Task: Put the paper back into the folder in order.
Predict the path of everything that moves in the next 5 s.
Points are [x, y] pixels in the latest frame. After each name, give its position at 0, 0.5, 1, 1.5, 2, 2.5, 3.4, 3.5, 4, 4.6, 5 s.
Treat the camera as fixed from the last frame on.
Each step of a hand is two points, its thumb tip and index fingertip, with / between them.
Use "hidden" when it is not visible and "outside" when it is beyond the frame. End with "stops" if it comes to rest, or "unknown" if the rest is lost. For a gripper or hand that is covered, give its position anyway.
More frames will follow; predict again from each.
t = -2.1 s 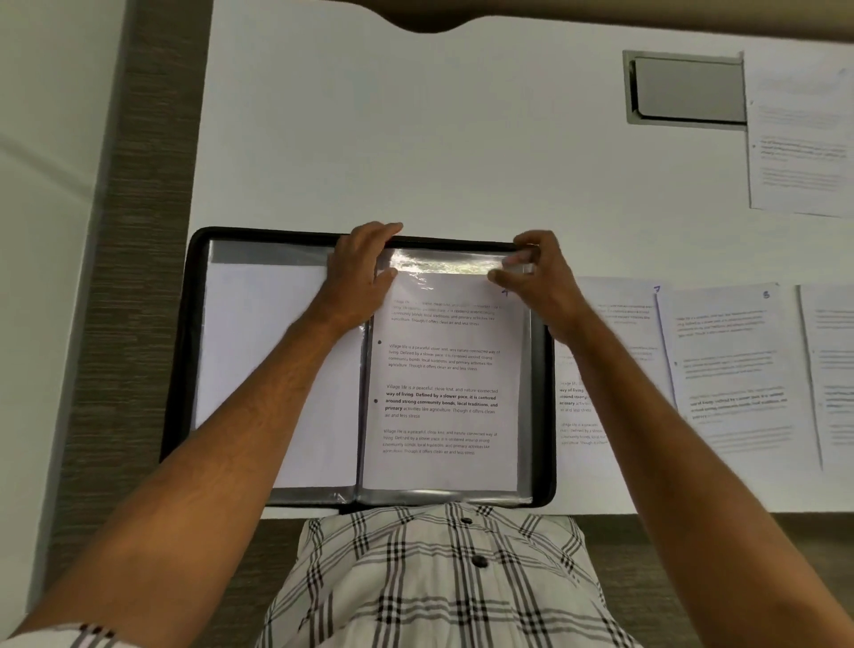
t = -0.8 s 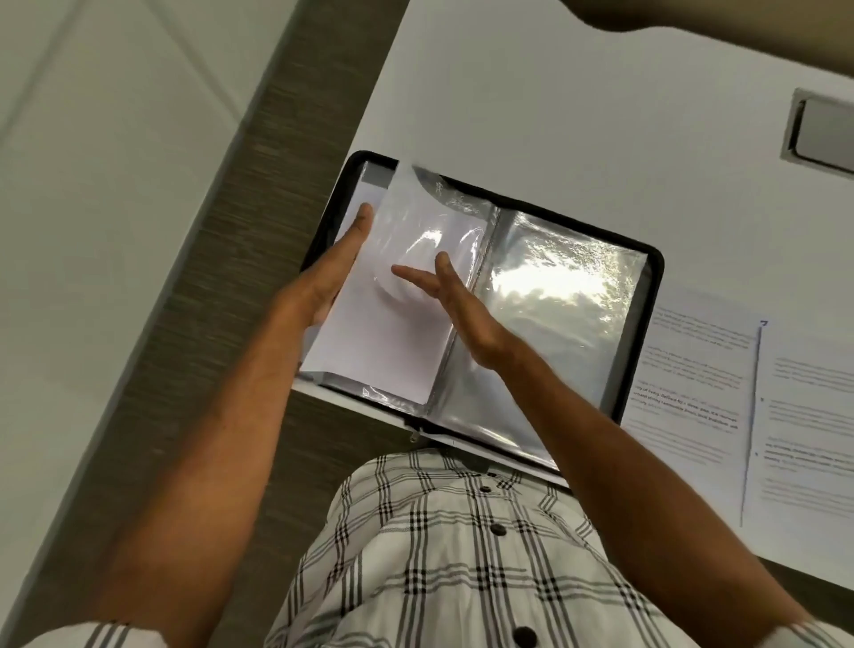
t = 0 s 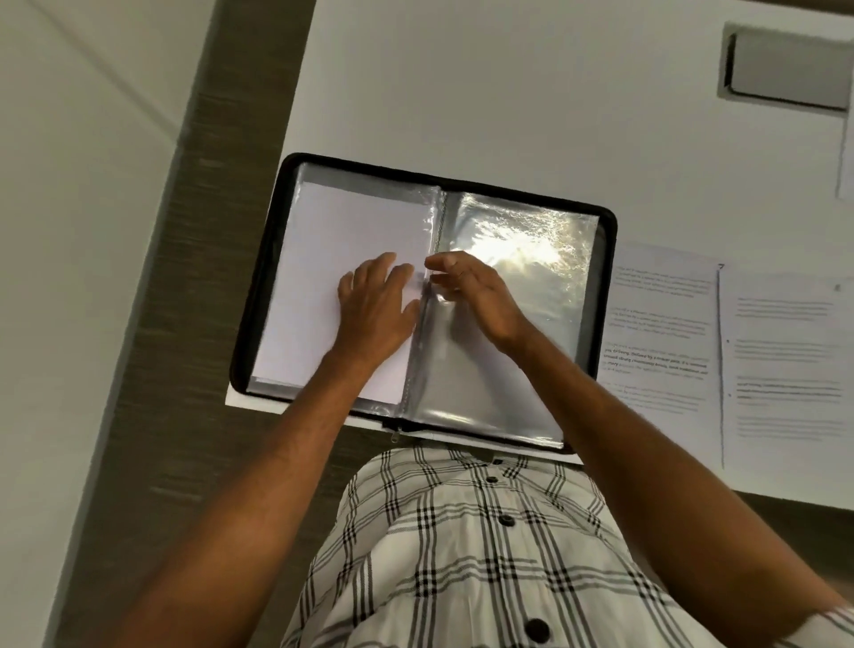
printed sheet numbered 5: [849, 147] [849, 147] [849, 147] outside [847, 139] [787, 173] [627, 249] [638, 235] [673, 208] [664, 160] [673, 117]
left hand: [417, 304]/[409, 272] [623, 272]/[622, 236] [836, 230]/[820, 196] outside/[845, 145] outside/[853, 135] [794, 197]/[813, 183] [553, 267]/[564, 250] [525, 255]/[532, 240] [506, 261]/[496, 222] [502, 252]/[498, 228] [505, 207]/[506, 208]
right hand: [452, 259]/[431, 264] [690, 272]/[687, 257] outside outside outside outside [675, 283]/[668, 272] [670, 278]/[669, 264] [663, 252]/[671, 249] [629, 195]/[634, 194] [630, 159]/[636, 162]

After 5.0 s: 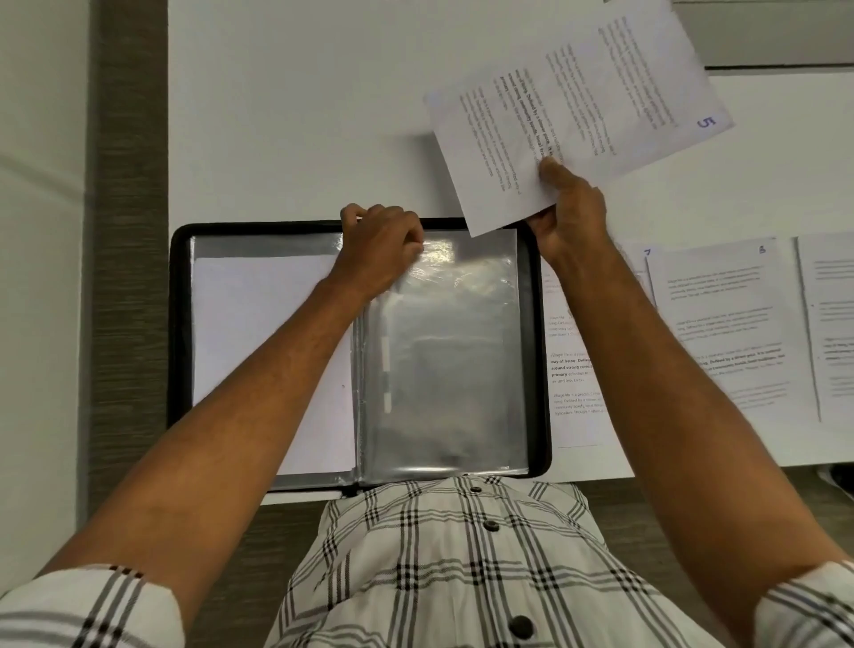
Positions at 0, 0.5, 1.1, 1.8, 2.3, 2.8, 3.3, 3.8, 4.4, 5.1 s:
printed sheet numbered 5: [571, 110] [511, 93] [483, 142] [447, 176] [435, 198] [433, 215] [434, 244] [433, 265] [434, 288] [431, 304]
left hand: [418, 243]/[419, 243] [422, 231]/[420, 240] [426, 230]/[422, 233] [398, 236]/[392, 232] [371, 198]/[357, 182] [369, 216]/[360, 229] [371, 216]/[357, 225] [367, 212]/[365, 220] [371, 215]/[361, 227] [367, 221]/[380, 202]
right hand: [531, 171]/[541, 168] [494, 160]/[501, 150] [485, 199]/[487, 182] [476, 222]/[469, 202] [474, 243]/[465, 217] [477, 198]/[474, 202] [477, 201]/[471, 201] [476, 207]/[472, 207] [476, 202]/[476, 211] [471, 216]/[453, 210]

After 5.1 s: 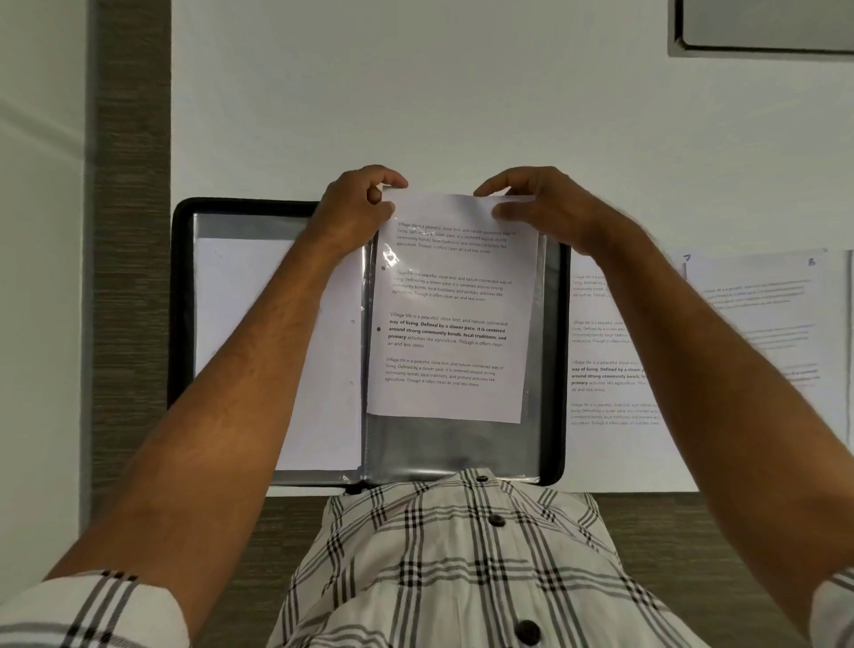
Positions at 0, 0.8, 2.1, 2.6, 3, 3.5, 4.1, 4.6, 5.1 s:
printed sheet numbered 5: [452, 306] [456, 333] [458, 356] [329, 334] [294, 342] [291, 339] [266, 342] stops
clear plastic sleeve: [455, 347] [455, 347] [458, 350] [324, 339] [290, 340] [290, 334] [266, 334] stops
left hand: [387, 206]/[402, 186] [409, 232]/[411, 219] [396, 317]/[384, 286] [257, 298]/[311, 300] [241, 327]/[220, 313] [277, 362]/[231, 323] [527, 310]/[506, 267] [801, 247]/[785, 204] outside
right hand: [501, 208]/[482, 200] [498, 219]/[477, 221] [495, 334]/[487, 326] [351, 313]/[306, 345] [296, 365]/[278, 364] [307, 374]/[291, 367] [578, 296]/[571, 279] outside outside

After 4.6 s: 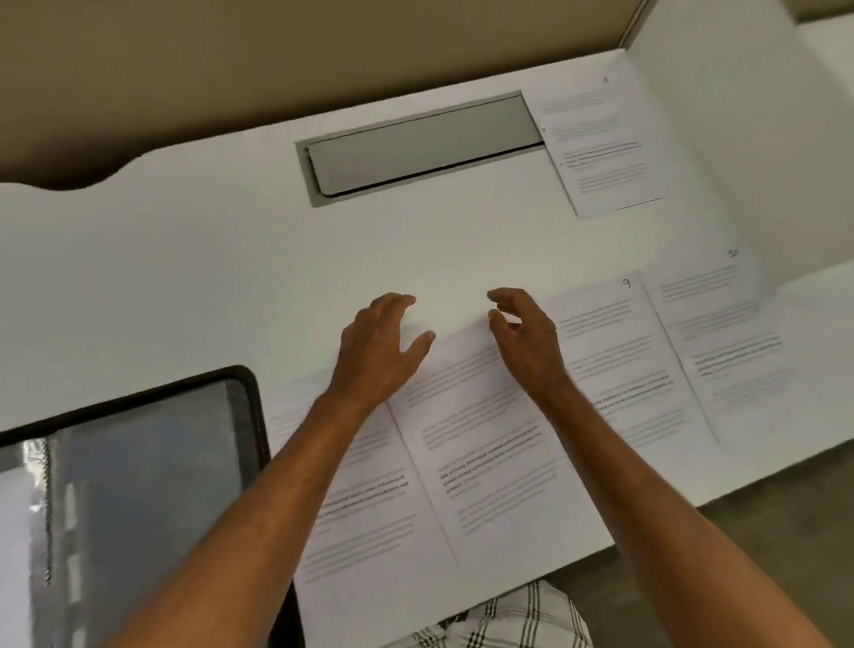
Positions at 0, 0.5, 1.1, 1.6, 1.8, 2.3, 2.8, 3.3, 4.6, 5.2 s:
printed sheet numbered 6: [595, 144] [595, 144] [596, 144] [535, 176] [499, 205] [374, 320] [213, 433] [274, 389] [268, 353] [253, 254]
clear plastic sleeve: [153, 521] [153, 521] [153, 521] [153, 521] [153, 521] [153, 521] [153, 521] [153, 521] [169, 550] [152, 556]
left hand: [429, 333]/[411, 299] [557, 229]/[539, 202] [594, 176]/[570, 167] [516, 202]/[513, 191] [476, 238]/[474, 224] [306, 393]/[310, 367] [112, 521]/[123, 491] [134, 474]/[104, 432] [119, 459]/[129, 450] [71, 435]/[81, 426]
right hand: [495, 313]/[489, 294] [615, 218]/[612, 203] [609, 204]/[631, 186] [563, 233]/[577, 218] [555, 241]/[567, 222] [430, 320]/[443, 303] [228, 460]/[230, 444] [279, 435]/[288, 416] [243, 404]/[264, 379] [202, 346]/[227, 329]

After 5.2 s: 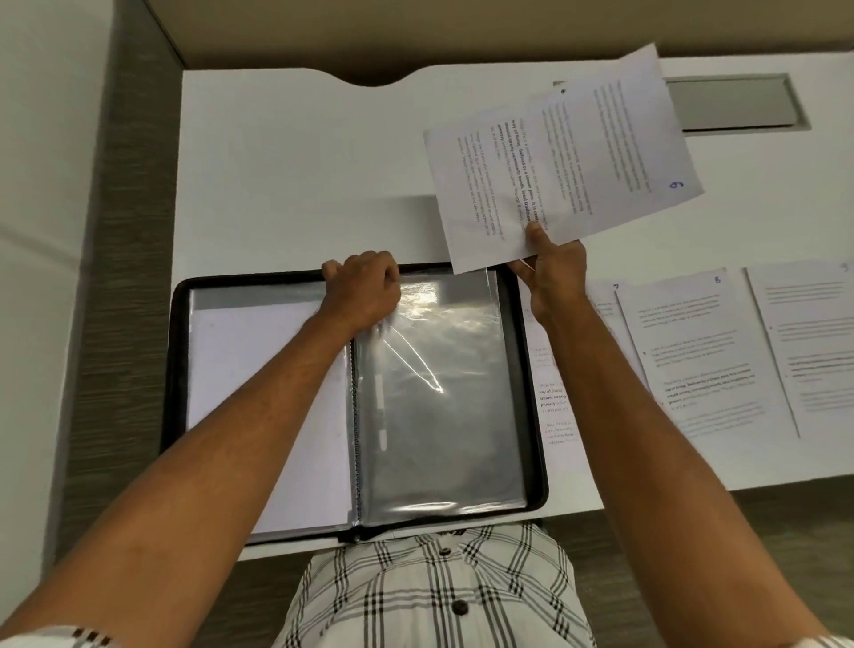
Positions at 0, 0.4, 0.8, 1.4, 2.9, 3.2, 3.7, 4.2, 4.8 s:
printed sheet numbered 6: [560, 167] [503, 137] [459, 176] [456, 196] [440, 210] [428, 224] [428, 263] [430, 294] [431, 321]
left hand: [392, 284]/[396, 280] [399, 280]/[404, 284] [405, 276]/[404, 279] [401, 278]/[404, 278] [363, 257]/[363, 259] [364, 255]/[357, 264] [362, 259]/[355, 269] [359, 254]/[358, 261] [358, 248]/[360, 244]
right hand: [528, 231]/[541, 222] [490, 208]/[504, 197] [469, 231]/[474, 224] [474, 244]/[472, 236] [473, 240]/[469, 229] [467, 249]/[460, 239] [463, 237]/[458, 240] [460, 250]/[457, 250] [460, 263]/[458, 260]

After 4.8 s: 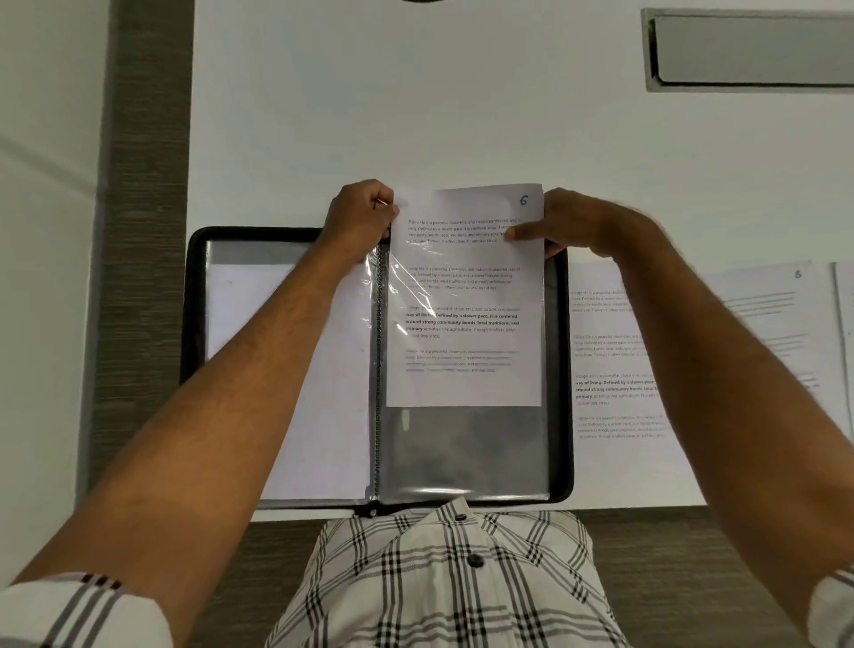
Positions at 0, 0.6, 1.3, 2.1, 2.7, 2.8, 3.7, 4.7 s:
printed sheet numbered 6: [466, 295] [465, 328] [465, 378] [472, 379] [301, 369] [294, 393] [282, 381] [282, 381]
clear plastic sleeve: [464, 370] [464, 370] [464, 370] [471, 371] [300, 366] [292, 389] [282, 373] [282, 373]
left hand: [392, 207]/[395, 202] [410, 232]/[408, 220] [428, 276]/[407, 263] [416, 334]/[399, 300] [247, 315]/[299, 326] [217, 320]/[260, 319] [436, 383]/[423, 335] [623, 325]/[611, 268]
right hand: [507, 234]/[504, 229] [509, 223]/[487, 218] [504, 276]/[492, 262] [510, 337]/[498, 338] [328, 363]/[291, 377] [306, 382]/[278, 386] [467, 365]/[484, 317] [638, 375]/[657, 330]

